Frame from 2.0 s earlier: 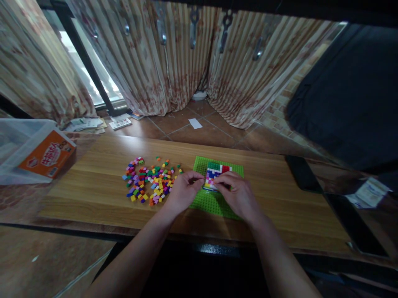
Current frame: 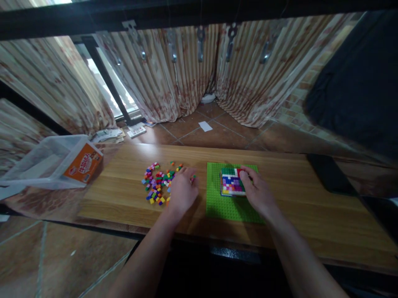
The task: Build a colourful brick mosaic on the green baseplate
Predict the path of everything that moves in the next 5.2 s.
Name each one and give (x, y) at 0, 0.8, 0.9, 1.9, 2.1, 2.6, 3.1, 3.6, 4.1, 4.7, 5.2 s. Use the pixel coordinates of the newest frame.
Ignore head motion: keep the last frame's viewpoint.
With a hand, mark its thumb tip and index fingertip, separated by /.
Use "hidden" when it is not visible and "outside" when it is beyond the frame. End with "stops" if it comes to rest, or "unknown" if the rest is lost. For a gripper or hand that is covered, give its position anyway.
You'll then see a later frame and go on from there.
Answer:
small yellow brick: hidden (208, 172) (219, 178) hidden hidden hidden hidden hidden hidden hidden hidden
small orange brick: hidden hidden hidden (240, 179) (243, 181) (242, 183) (243, 185) (242, 184) (241, 183) (236, 186) (236, 187)
left hand: (196, 179)/(200, 176) (207, 179)/(210, 171) (216, 184)/(218, 173) (219, 185)/(221, 181) (214, 182)/(217, 178) (217, 186)/(222, 183) (222, 190)/(227, 188) stops
right hand: (242, 172)/(239, 169) (243, 171)/(237, 166) (229, 179)/(224, 171) (240, 178)/(238, 177) (247, 179)/(241, 179) (242, 183)/(240, 186) (243, 185)/(239, 187) (237, 188)/(236, 191) (244, 185)/(241, 188) (240, 187)/(235, 191) (238, 188)/(237, 193)

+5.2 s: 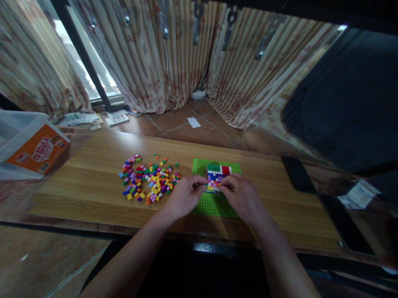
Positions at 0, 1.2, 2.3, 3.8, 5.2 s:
right hand: (221, 185)/(220, 190) (224, 184)/(220, 186) (225, 176)/(230, 170) (218, 182)/(218, 182) (221, 186)/(218, 186)

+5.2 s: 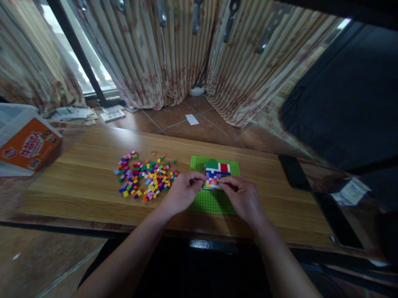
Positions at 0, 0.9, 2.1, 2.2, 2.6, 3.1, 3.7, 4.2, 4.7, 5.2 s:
small purple brick: hidden hidden (210, 181) (210, 181) (212, 183) (221, 179) (220, 179) hidden hidden hidden
left hand: (203, 183)/(209, 184) (203, 183)/(209, 184) (211, 185)/(209, 178) (212, 184)/(210, 177) (214, 186)/(213, 179) (205, 179)/(207, 179) (206, 182)/(208, 181) (205, 182)/(208, 182) (170, 173)/(177, 173) (175, 175)/(177, 176)
right hand: (219, 183)/(216, 183) (220, 180)/(222, 184) (219, 181)/(212, 179) (214, 184)/(207, 180) (212, 187)/(206, 190) (224, 181)/(221, 183) (219, 181)/(222, 178) (219, 181)/(222, 178) (232, 172)/(234, 171) (230, 172)/(231, 172)

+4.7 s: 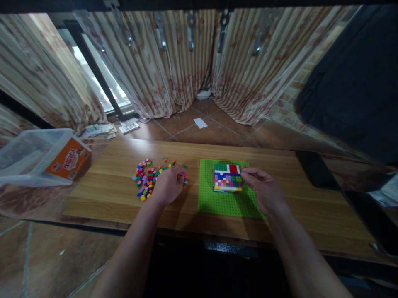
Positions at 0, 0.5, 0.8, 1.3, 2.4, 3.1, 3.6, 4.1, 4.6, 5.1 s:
small pink brick: hidden hidden hidden (218, 181) (233, 182) (230, 181) (233, 183) hidden hidden hidden
left hand: (181, 177)/(187, 176) (186, 179)/(188, 179) (186, 178)/(189, 182) (215, 185)/(216, 186) (213, 184)/(215, 184) (212, 185)/(215, 185) (212, 186)/(216, 185) (214, 187)/(217, 187) (215, 186)/(217, 186) (221, 185)/(220, 178)
right hand: (241, 173)/(243, 171) (239, 173)/(241, 172) (240, 171)/(241, 172) (219, 185)/(213, 177) (234, 184)/(232, 187) (231, 179)/(230, 184) (234, 182)/(234, 184) (231, 183)/(233, 184) (233, 180)/(234, 184) (221, 186)/(216, 183)

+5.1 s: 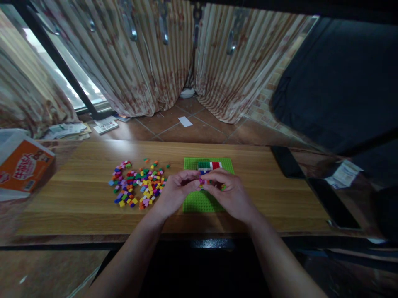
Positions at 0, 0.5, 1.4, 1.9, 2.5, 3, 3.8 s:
small magenta brick: (202, 181) (203, 183) (215, 177) (217, 178) hidden hidden hidden
left hand: (204, 184)/(204, 176) (206, 185)/(206, 176) (200, 184)/(203, 182) (199, 184)/(202, 183) (200, 186)/(204, 183) (188, 182)/(192, 180) (165, 183)/(169, 184)
right hand: (203, 185)/(199, 182) (206, 182)/(205, 186) (216, 178)/(213, 179) (218, 179)/(219, 180) (216, 178)/(220, 178) (216, 176)/(220, 178) (223, 171)/(223, 175)

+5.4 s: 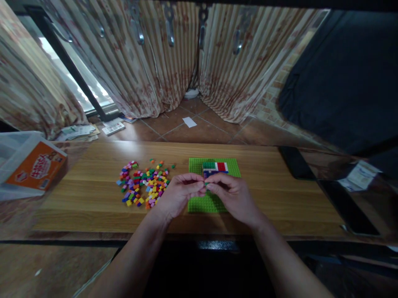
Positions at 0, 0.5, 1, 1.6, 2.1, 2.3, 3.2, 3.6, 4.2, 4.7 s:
small green brick: (206, 185) (224, 180) (221, 180) (222, 179) hidden hidden hidden hidden hidden hidden
left hand: (209, 185)/(206, 182) (203, 183)/(201, 180) (204, 185)/(204, 183) (204, 185)/(204, 182) (205, 187)/(206, 183) (204, 185)/(204, 181) (206, 180)/(205, 178) (206, 181)/(206, 180) (207, 183)/(207, 181) (202, 180)/(200, 177)
right hand: (207, 185)/(203, 187) (225, 183)/(222, 182) (222, 183)/(220, 183) (223, 179)/(225, 182) (222, 179)/(225, 182) (222, 178)/(225, 181) (228, 176)/(228, 176) (224, 182)/(223, 182) (231, 174)/(230, 177) (224, 175)/(228, 180)

